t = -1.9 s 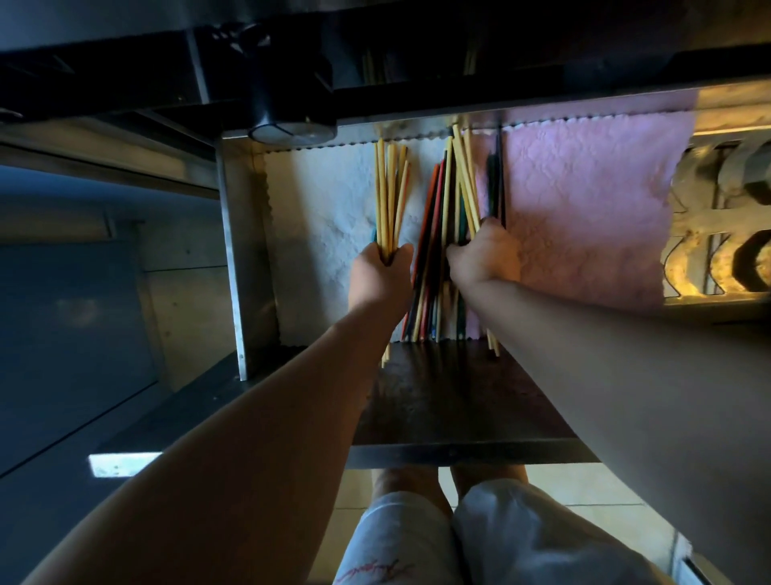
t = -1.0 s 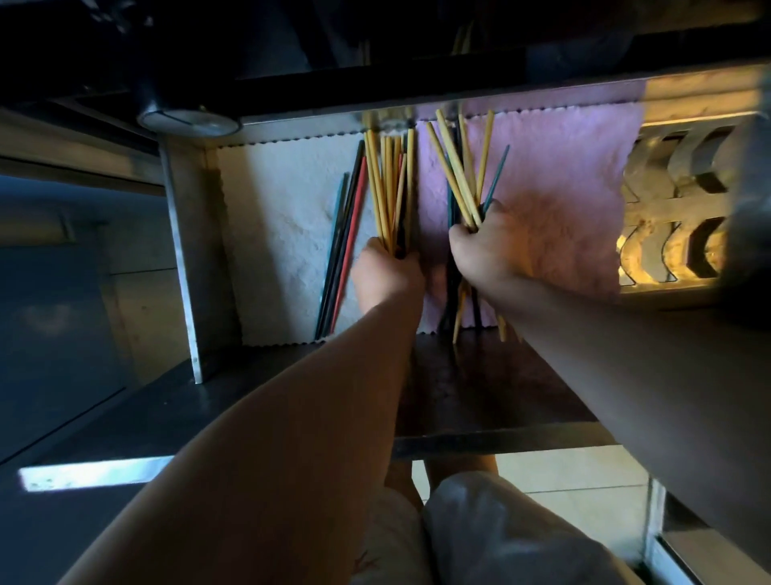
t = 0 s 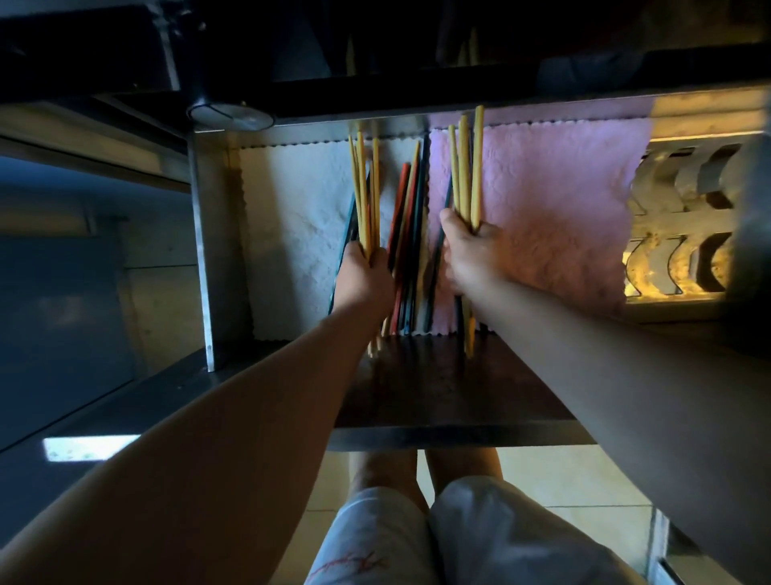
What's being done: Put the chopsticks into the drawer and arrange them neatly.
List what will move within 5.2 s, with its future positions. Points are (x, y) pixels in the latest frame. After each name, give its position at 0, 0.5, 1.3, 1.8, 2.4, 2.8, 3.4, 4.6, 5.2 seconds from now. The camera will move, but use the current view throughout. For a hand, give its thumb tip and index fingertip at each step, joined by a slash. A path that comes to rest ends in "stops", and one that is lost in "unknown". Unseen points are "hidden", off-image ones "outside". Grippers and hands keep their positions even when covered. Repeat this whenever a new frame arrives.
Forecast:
bunch of wooden chopsticks: (369, 241) (387, 245) (391, 246) (332, 243) (392, 238) (404, 237) (329, 254) (263, 253) (259, 238)
bunch of wooden chopsticks: (467, 232) (463, 232) (466, 232) (476, 237) (481, 239) (486, 235) (432, 246) (322, 245) (305, 241)
left hand: (381, 249)/(378, 260) (398, 255)/(393, 257) (411, 252)/(398, 260) (339, 248)/(338, 270) (402, 242)/(399, 253) (418, 239)/(419, 250) (345, 249)/(352, 269) (280, 260)/(276, 271) (289, 304)/(276, 236)
right hand: (439, 207)/(450, 238) (434, 210)/(442, 243) (440, 212)/(446, 241) (455, 213)/(442, 244) (462, 214)/(448, 244) (464, 211)/(450, 240) (413, 218)/(400, 244) (299, 251)/(326, 236) (328, 249)/(333, 227)

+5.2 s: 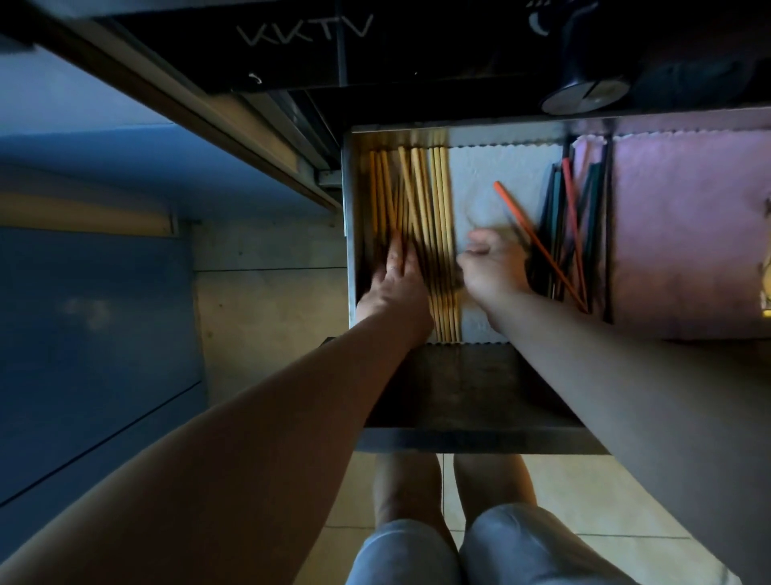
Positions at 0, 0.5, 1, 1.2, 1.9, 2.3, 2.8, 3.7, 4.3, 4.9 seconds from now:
bunch of wooden chopsticks: (438, 244) (438, 243) (438, 243) (438, 243) (440, 242) (440, 243) (440, 243) (430, 244) (416, 246) (417, 246)
left hand: (417, 306)/(406, 238) (418, 310)/(398, 247) (420, 275)/(394, 252) (420, 274)/(406, 252) (435, 300)/(440, 225) (428, 305)/(425, 236) (416, 304)/(406, 239) (417, 318)/(421, 247) (421, 315)/(413, 246) (422, 327)/(418, 257)
right hand: (461, 251)/(464, 230) (453, 247)/(456, 226) (445, 246)/(437, 233) (460, 243)/(451, 231) (481, 253)/(471, 241) (476, 247)/(473, 231) (466, 249)/(464, 233) (455, 257)/(449, 250) (436, 265)/(431, 247) (458, 266)/(453, 252)

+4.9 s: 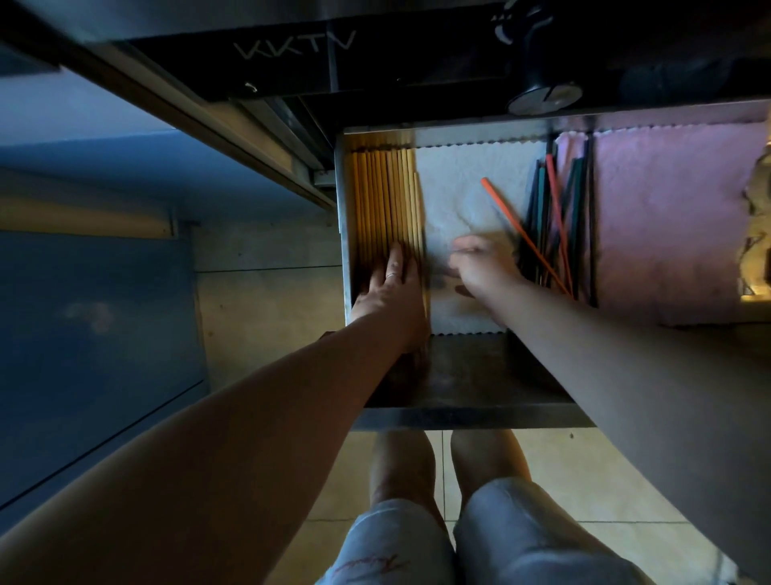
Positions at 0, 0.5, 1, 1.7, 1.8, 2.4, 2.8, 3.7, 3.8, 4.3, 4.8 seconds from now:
pair of black chopsticks: hidden (593, 232) (614, 229) (613, 228) (614, 225) (606, 229) (617, 227) (618, 224) (621, 223) (626, 226) (633, 225)
left hand: (415, 319)/(411, 252) (490, 297)/(483, 267) (545, 256)/(513, 252) (555, 245)/(543, 229) (535, 245)/(533, 229) (516, 246)/(516, 230) (523, 248)/(517, 252) (543, 244)/(537, 243) (541, 246)/(532, 245) (534, 240)/(522, 237) (550, 242)/(538, 245)
right hand: (448, 260)/(443, 247) (552, 264)/(541, 246) (601, 250)/(604, 272) (618, 232)/(620, 239) (619, 231)/(624, 242) (604, 235)/(599, 247) (613, 232)/(616, 241) (611, 228)/(611, 242) (612, 225)/(606, 241) (620, 222)/(609, 243) (627, 234)/(617, 239)

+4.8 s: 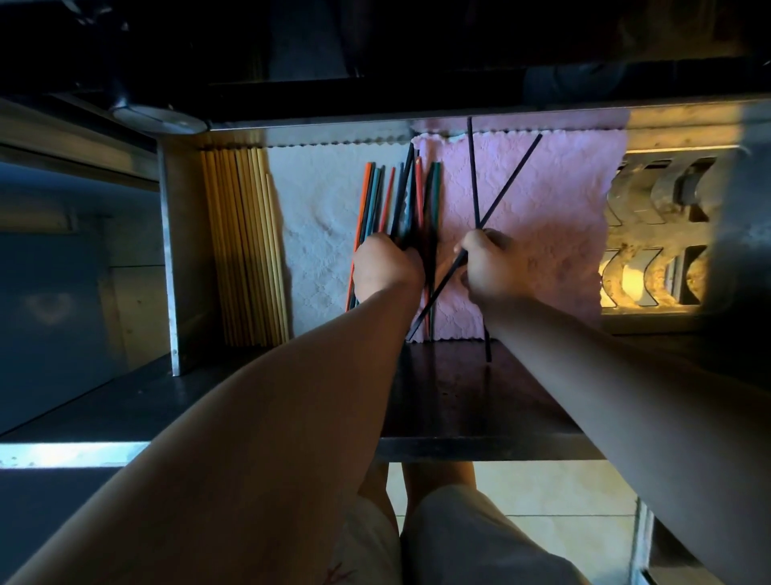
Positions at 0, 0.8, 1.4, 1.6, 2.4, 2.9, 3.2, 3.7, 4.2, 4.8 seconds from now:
pair of black chopsticks: (399, 244) (353, 247) (290, 255) (287, 253) (289, 252) (287, 252) (288, 248) (291, 246) (288, 245) (287, 241)
pair of black chopsticks: (477, 236) (434, 240) (349, 246) (337, 249) (306, 242) (301, 243) stops
orange chopstick: (358, 240) (358, 240) (358, 240) (358, 240) (358, 240) (358, 240) (358, 240) (358, 240) (358, 240) (401, 239)
left hand: (407, 250)/(400, 253) (350, 242)/(356, 259) (286, 254)/(298, 256) (282, 264)/(289, 256) (285, 293)/(275, 276) (274, 308)/(281, 284) (267, 317)/(283, 252) (261, 322)/(286, 263) (265, 320)/(286, 260) (350, 292)/(350, 262)
right hand: (464, 246)/(456, 252) (424, 216)/(409, 241) (329, 247)/(325, 262) (317, 245)/(319, 256) (312, 250)/(313, 240) (304, 242)/(310, 227) (300, 244)/(307, 224) (299, 241)/(305, 214) (291, 241)/(299, 212) (402, 261)/(396, 238)

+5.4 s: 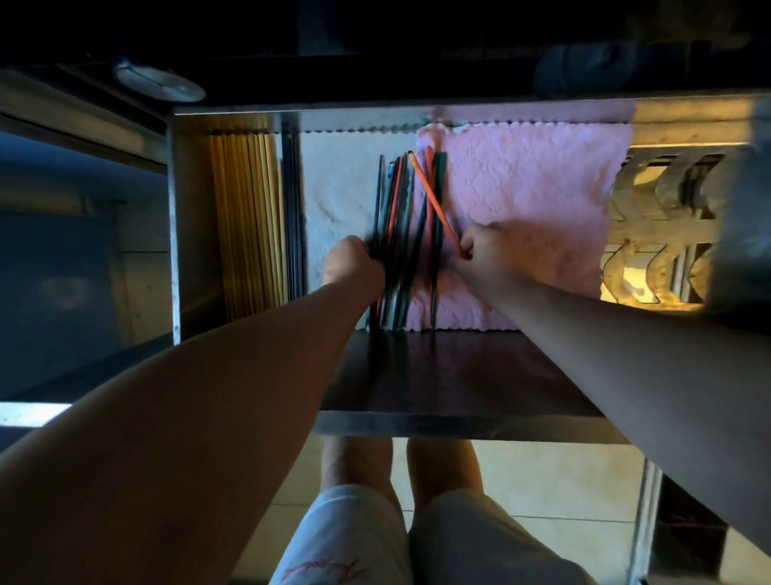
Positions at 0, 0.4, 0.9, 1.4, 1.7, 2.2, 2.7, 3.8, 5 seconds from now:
orange chopstick: (448, 227) (487, 223) (483, 215) stops
bunch of teal and dark chopsticks: (376, 241) (361, 239) (360, 244) (352, 242) (362, 242) (339, 241) (341, 241) (399, 245) (369, 246)
bunch of green and blue chopsticks: hidden hidden (402, 241) (402, 242) (401, 241) (402, 241) (396, 241) (497, 232) (459, 236)
left hand: (372, 264)/(369, 261) (358, 259)/(360, 250) (369, 252)/(370, 258) (368, 254)/(366, 260) (378, 258)/(373, 265) (343, 259)/(350, 262) (347, 258)/(352, 263) (426, 258)/(412, 260) (373, 246)/(372, 250)
right hand: (453, 252)/(461, 259) (491, 244)/(498, 242) (405, 248)/(395, 245) (403, 230)/(396, 226) (407, 235)/(397, 232) (382, 224)/(402, 225) (388, 231)/(406, 226) (507, 208)/(490, 220) (427, 239)/(445, 249)

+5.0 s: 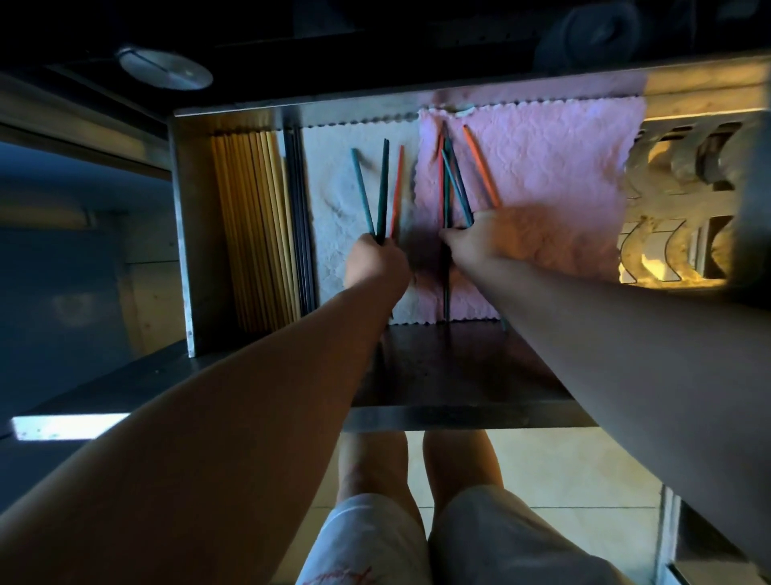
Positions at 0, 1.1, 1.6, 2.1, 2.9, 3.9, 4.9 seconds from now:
bunch of teal and dark chopsticks: (378, 239) (416, 233) (335, 234) (321, 236) (315, 236) stops
bunch of green and blue chopsticks: (470, 223) (500, 222) (427, 219) (374, 234) (355, 232) (357, 228) (339, 233)
red chopstick: (394, 229) (445, 227) (440, 220) stops
left hand: (383, 238)/(382, 243) (425, 236)/(436, 239) (347, 239)/(356, 242) (323, 278)/(323, 263) (312, 287)/(329, 226) (303, 286)/(328, 242) (299, 295)/(322, 243)
right hand: (438, 229)/(457, 238) (490, 210)/(487, 221) (410, 213)/(401, 236) (359, 247)/(365, 239) (356, 234)/(365, 230) (359, 222)/(364, 224) (319, 230)/(330, 236)

